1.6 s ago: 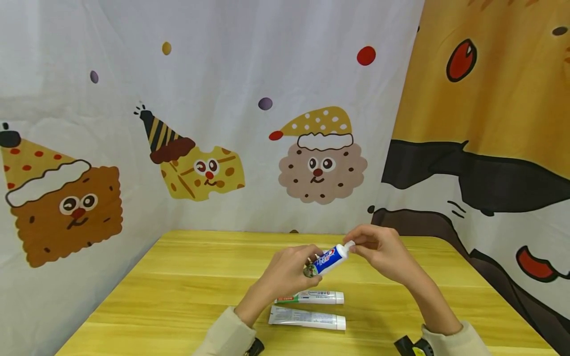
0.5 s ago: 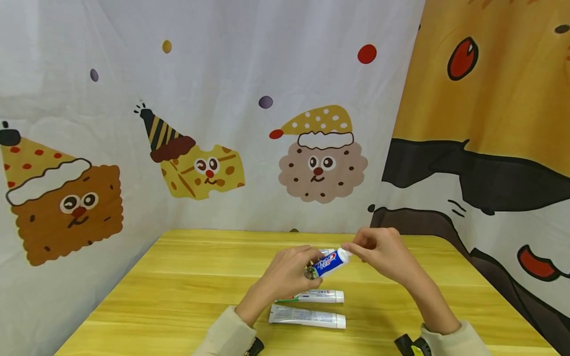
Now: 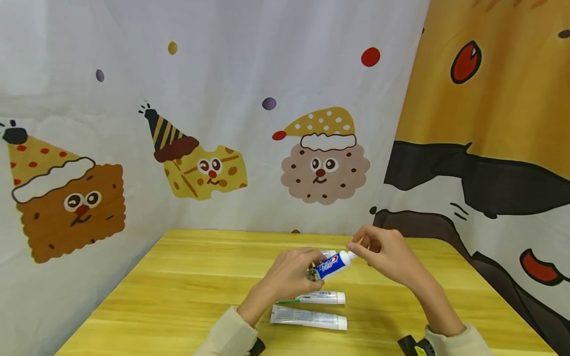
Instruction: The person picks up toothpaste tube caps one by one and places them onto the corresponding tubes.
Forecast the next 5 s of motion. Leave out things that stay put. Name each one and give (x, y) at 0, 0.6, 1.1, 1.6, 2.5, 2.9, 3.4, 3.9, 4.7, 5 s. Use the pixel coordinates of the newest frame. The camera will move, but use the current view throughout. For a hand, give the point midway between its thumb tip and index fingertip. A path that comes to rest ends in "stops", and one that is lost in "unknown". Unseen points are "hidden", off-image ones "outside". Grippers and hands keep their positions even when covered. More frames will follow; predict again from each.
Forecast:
small white toothpaste cap: (352, 254) (351, 255) (352, 255) (351, 255) (355, 260) (356, 263) stops
right hand: (353, 249) (353, 255) (354, 256) (353, 256) (355, 260) stops

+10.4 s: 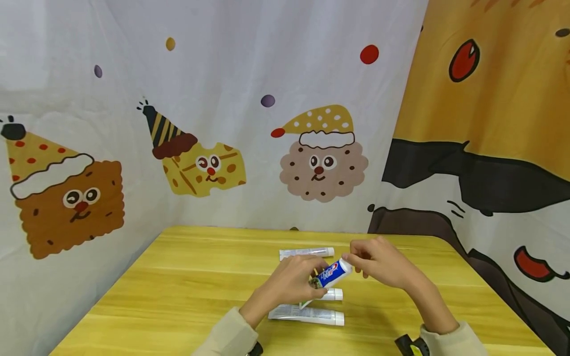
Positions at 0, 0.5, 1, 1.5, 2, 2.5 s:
blue and white toothpaste tube: (330, 274) (330, 276) (331, 277) (332, 278) (331, 271) (319, 254)
small white toothpaste cap: (351, 263) (352, 263) (353, 268) (354, 270) (353, 260) (341, 243)
right hand: (352, 264) (352, 265) (349, 267) (350, 269) (352, 262) (360, 245)

